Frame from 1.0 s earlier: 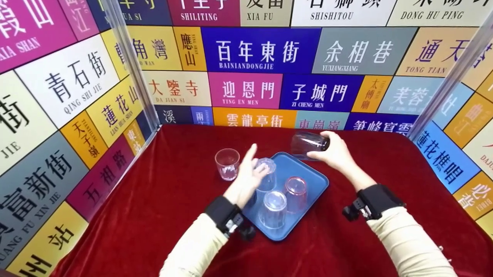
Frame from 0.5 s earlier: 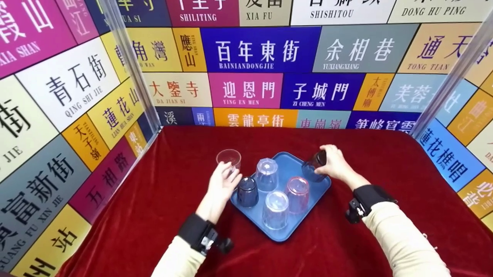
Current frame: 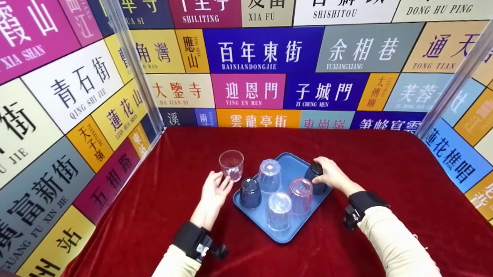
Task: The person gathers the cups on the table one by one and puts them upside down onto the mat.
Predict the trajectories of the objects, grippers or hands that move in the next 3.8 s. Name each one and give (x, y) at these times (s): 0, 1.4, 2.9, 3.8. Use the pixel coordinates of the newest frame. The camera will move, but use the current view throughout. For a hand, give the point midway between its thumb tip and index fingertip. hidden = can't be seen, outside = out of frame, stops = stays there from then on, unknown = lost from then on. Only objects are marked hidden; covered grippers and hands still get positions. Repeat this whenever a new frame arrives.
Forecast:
clear pale pink cup: (232, 165) (231, 165) (231, 162) (263, 143)
left hand: (221, 169) (230, 161) (233, 156) (257, 140)
right hand: (318, 167) (380, 177) (388, 180) (363, 158)

